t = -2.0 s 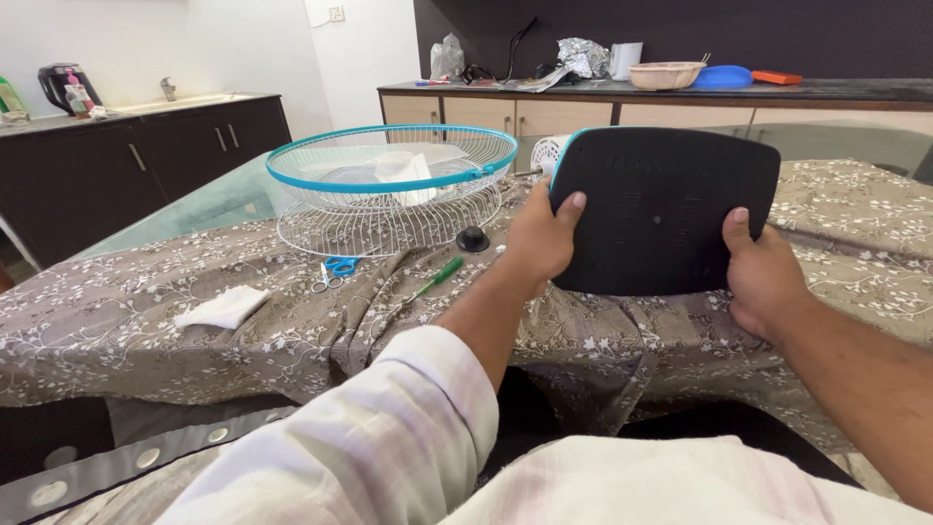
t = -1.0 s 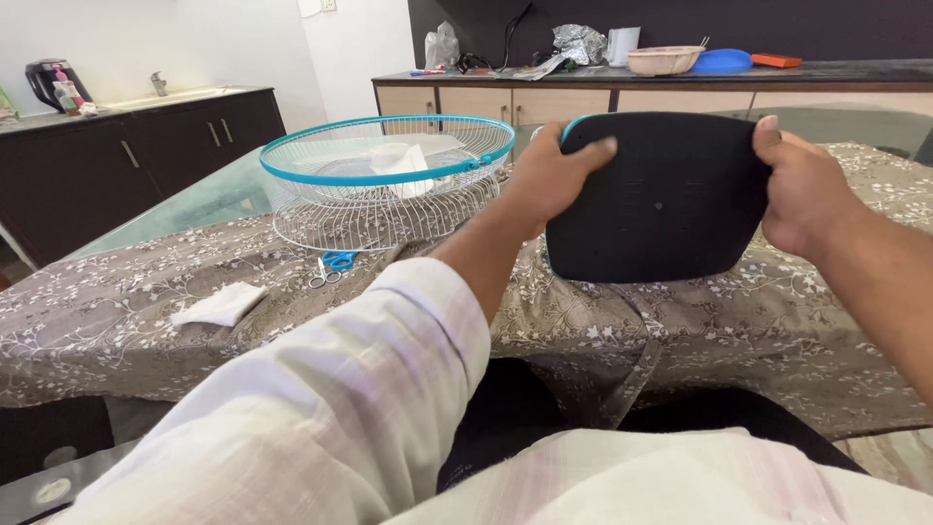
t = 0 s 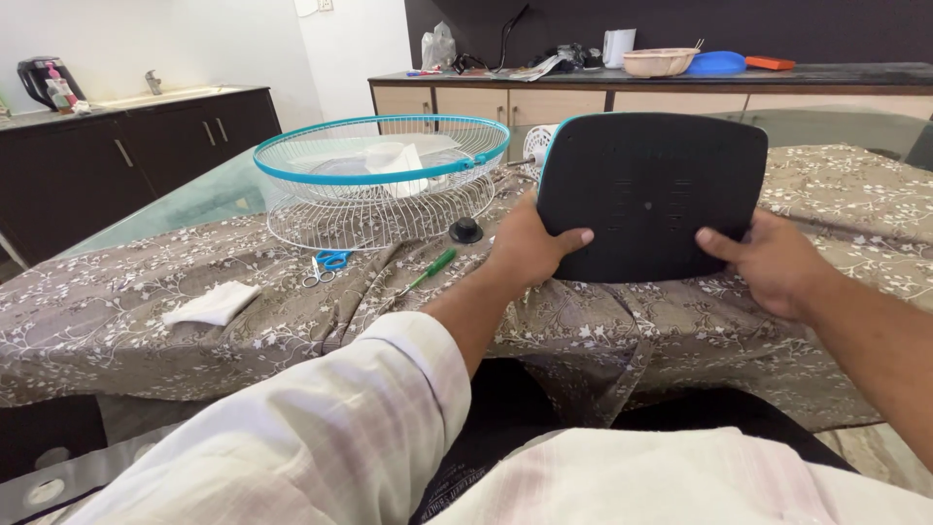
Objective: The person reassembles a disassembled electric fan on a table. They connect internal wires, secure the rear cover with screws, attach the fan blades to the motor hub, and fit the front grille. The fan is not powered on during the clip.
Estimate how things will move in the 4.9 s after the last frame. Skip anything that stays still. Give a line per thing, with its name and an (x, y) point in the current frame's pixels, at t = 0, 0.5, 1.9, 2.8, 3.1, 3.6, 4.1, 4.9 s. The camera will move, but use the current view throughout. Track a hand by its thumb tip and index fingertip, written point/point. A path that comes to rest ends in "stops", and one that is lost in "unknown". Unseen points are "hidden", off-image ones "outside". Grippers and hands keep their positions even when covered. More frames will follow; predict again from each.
small silver screw: hidden hidden (584, 288) (594, 289) (567, 272) stops
left hand: (589, 237)/(563, 207) (576, 238)/(554, 213) (575, 290)/(565, 294) (550, 267)/(515, 222) (546, 276)/(540, 235) (540, 274)/(531, 229) (544, 278)/(532, 233) (513, 252)/(502, 231)
right hand: (704, 236)/(701, 226) (695, 245)/(696, 229) (594, 304)/(588, 292) (596, 290)/(594, 289) (570, 278)/(567, 271) (563, 275)/(560, 276) (564, 274)/(560, 276) (578, 261)/(583, 263)

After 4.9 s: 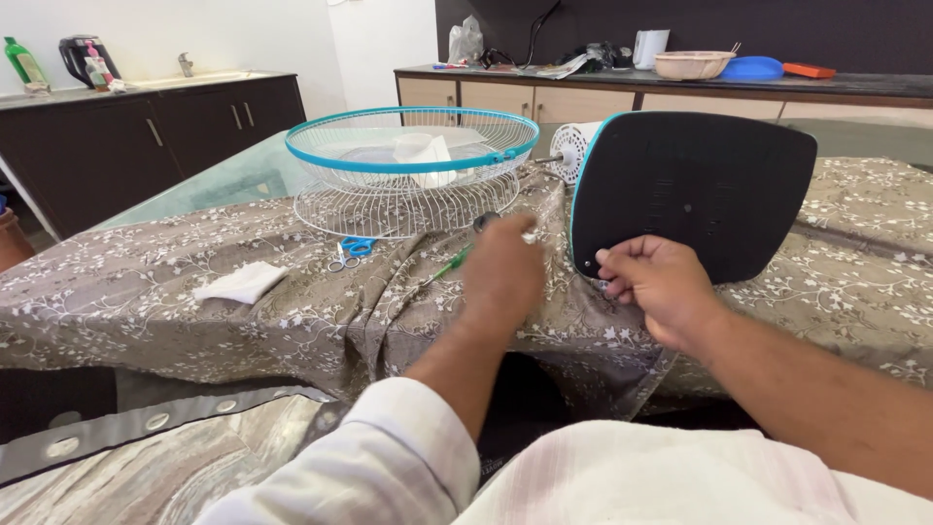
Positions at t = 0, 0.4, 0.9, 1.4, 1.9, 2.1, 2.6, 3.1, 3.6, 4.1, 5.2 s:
green screwdriver: (452, 264) (458, 263) (607, 277) (613, 287) (612, 286) (609, 284) (620, 294) stops
left hand: (542, 243)/(531, 222) (440, 270)/(426, 265) (587, 267)/(591, 254) (586, 276)/(569, 228) (586, 273)/(587, 243) (584, 274)/(583, 243) (585, 270)/(577, 240) stops
right hand: (605, 257)/(610, 260) (652, 229)/(645, 247) (612, 252)/(600, 280) (611, 303)/(611, 308) (612, 301)/(611, 310) (614, 296)/(610, 307) (611, 283)/(619, 291) (611, 283)/(614, 288) (615, 277)/(608, 282) stops

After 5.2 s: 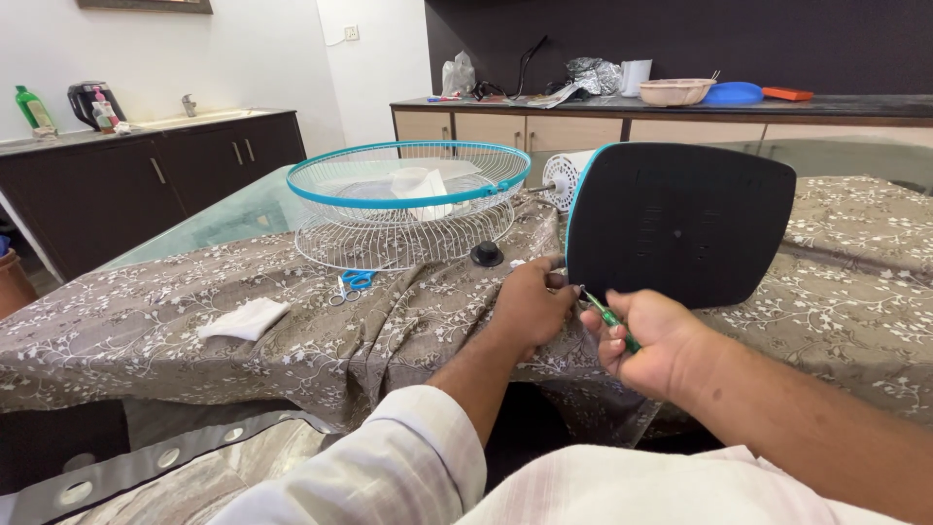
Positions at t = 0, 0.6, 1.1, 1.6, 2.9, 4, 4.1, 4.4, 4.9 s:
green screwdriver: (608, 316) (610, 316) (641, 275) (652, 279) (672, 273) (617, 184) (617, 184) (623, 195) (622, 197)
left hand: (577, 291)/(573, 262) (577, 294)/(575, 265) (511, 258)/(511, 240) (519, 307)/(519, 295) (608, 169)/(591, 182) (591, 167)/(589, 155) stops
right hand: (609, 295)/(599, 307) (614, 303)/(603, 307) (623, 288)/(631, 306) (633, 292)/(637, 309) (650, 285)/(663, 304) (631, 199)/(628, 197) (629, 195)/(627, 198) (629, 178)/(609, 207) (617, 174)/(605, 188)

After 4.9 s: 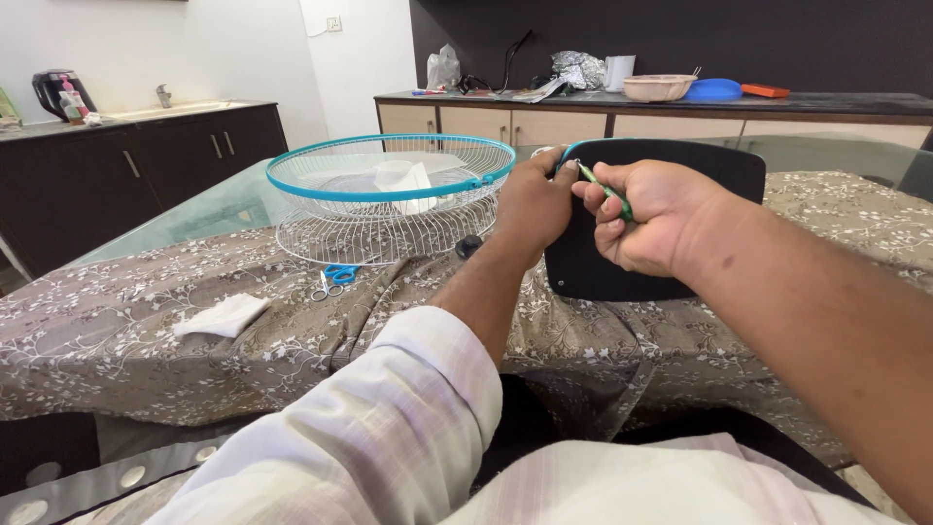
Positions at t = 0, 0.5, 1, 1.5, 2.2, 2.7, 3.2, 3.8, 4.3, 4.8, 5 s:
green screwdriver: (606, 191) (609, 195) (606, 193) (601, 194) (600, 198) (607, 192) (620, 263) (621, 266) (633, 260) (681, 238) (756, 186)
left hand: (574, 163)/(568, 149) (573, 164)/(569, 150) (575, 167)/(570, 153) (574, 168)/(571, 153) (571, 172)/(571, 154) (568, 183)/(566, 151) (512, 288)/(510, 288) (537, 267)/(524, 275) (624, 288)/(605, 289) (671, 275)/(648, 257) (658, 223)/(649, 154)
right hand: (601, 168)/(589, 182) (596, 178)/(602, 193) (599, 177)/(605, 190) (609, 180)/(596, 195) (597, 184)/(597, 196) (625, 175)/(599, 202) (614, 272)/(633, 291) (614, 283)/(609, 295) (633, 274)/(626, 292) (682, 257)/(673, 266) (725, 211)/(723, 215)

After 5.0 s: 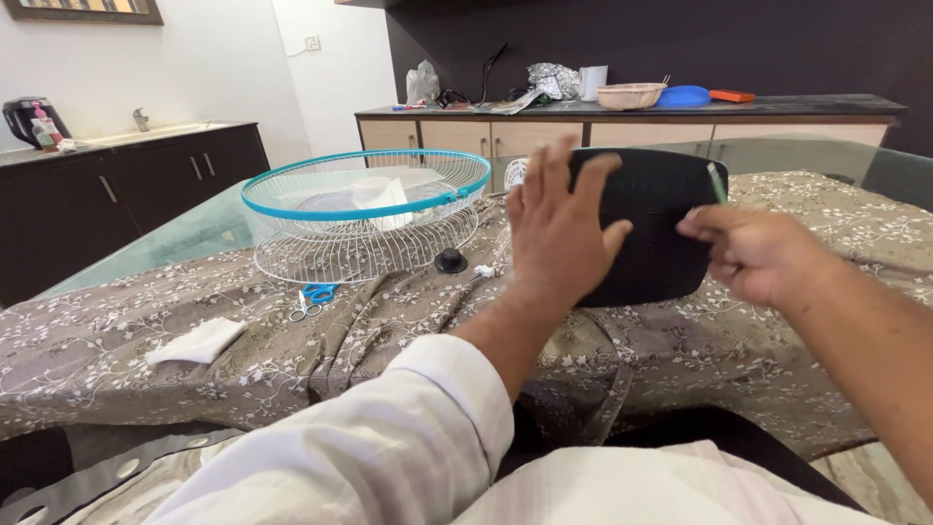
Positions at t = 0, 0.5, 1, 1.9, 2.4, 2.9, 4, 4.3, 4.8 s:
green screwdriver: (719, 190) (750, 149) (746, 149) (739, 147) (738, 148) (724, 148) (728, 162) (731, 163) (738, 173)
left hand: (625, 231)/(610, 165) (577, 221)/(554, 149) (573, 219)/(554, 150) (569, 222)/(551, 152) (569, 218)/(557, 152) (571, 218)/(557, 150) (497, 288)/(494, 268) (490, 316)/(481, 304) (533, 240)/(508, 112)
right hand: (692, 215)/(691, 218) (717, 171)/(721, 172) (717, 172)/(721, 183) (711, 168)/(724, 179) (707, 158)/(735, 167) (712, 152)/(697, 182) (716, 163)/(699, 193) (715, 164)/(704, 193) (724, 170)/(714, 205)

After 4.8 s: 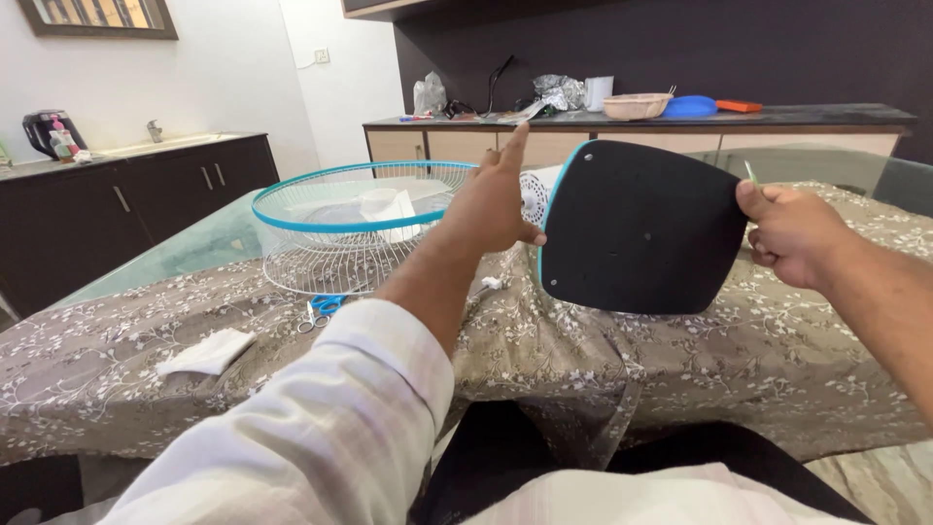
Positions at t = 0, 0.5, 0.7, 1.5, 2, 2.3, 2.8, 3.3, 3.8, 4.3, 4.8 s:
table fan with black base plate: (646, 235) (630, 243) stops
green screwdriver: (754, 179) (744, 171) (742, 169) (765, 170) (757, 205) (753, 208) (741, 198) (750, 207) (747, 201) stops
left hand: (544, 246)/(520, 118) (672, 227)/(655, 124) (651, 235)/(647, 144) (653, 236)/(644, 147) stops
right hand: (739, 177)/(729, 212) (724, 170)/(714, 201) (722, 168)/(711, 197) (775, 183)/(747, 183) (743, 216)/(763, 194) (742, 221)/(757, 208) (744, 214)/(742, 208) (759, 197)/(737, 204) (749, 190)/(739, 201) stops

